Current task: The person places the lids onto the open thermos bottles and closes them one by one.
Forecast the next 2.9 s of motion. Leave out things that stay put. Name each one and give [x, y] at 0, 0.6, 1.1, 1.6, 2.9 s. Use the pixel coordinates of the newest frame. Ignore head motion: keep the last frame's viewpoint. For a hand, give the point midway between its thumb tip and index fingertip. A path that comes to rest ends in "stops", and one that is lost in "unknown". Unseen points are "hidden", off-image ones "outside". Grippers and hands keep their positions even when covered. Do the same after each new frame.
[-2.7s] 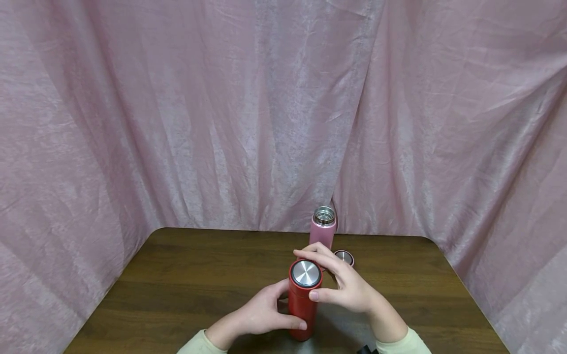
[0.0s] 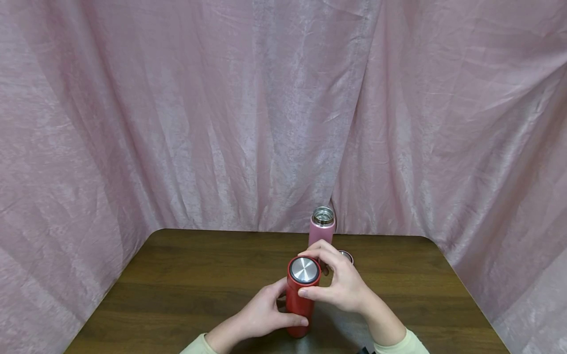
red thermos bottle: [300, 308] [298, 306] [294, 299] [284, 282] [267, 250]
red lid with steel top: [304, 272] [302, 271] [296, 262] [286, 247] [267, 216]
left hand: [305, 301] [304, 300] [299, 292] [289, 276] [270, 244]
right hand: [296, 274] [294, 272] [289, 264] [278, 248] [261, 217]

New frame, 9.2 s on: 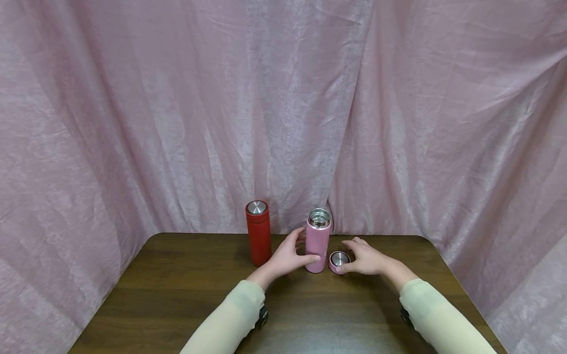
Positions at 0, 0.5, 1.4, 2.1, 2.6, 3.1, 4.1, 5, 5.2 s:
pink thermos bottle: [317, 242] [317, 242] [317, 242] [317, 242] [311, 250] [306, 266] [302, 296] [303, 302] [302, 303]
left hand: [310, 240] [313, 239] [317, 242] [316, 243] [312, 250] [308, 268] [306, 296] [305, 304] [305, 305]
right hand: [337, 255] [334, 259] [333, 264] [333, 263] [333, 263] [329, 267] [324, 272] [325, 260] [324, 258]

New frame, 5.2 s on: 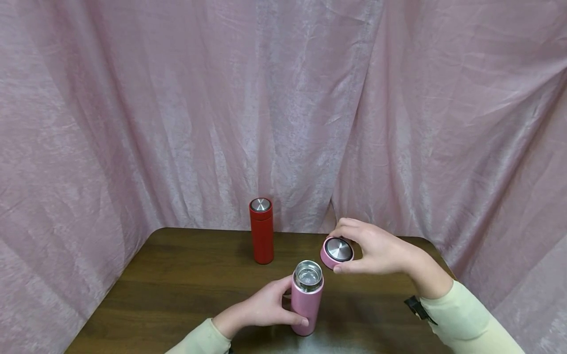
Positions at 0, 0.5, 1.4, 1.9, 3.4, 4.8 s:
pink lid with steel top: [338, 252] [333, 254] [322, 262] [318, 264] [310, 271] [310, 271]
right hand: [327, 257] [323, 259] [313, 267] [309, 270] [302, 277] [303, 269]

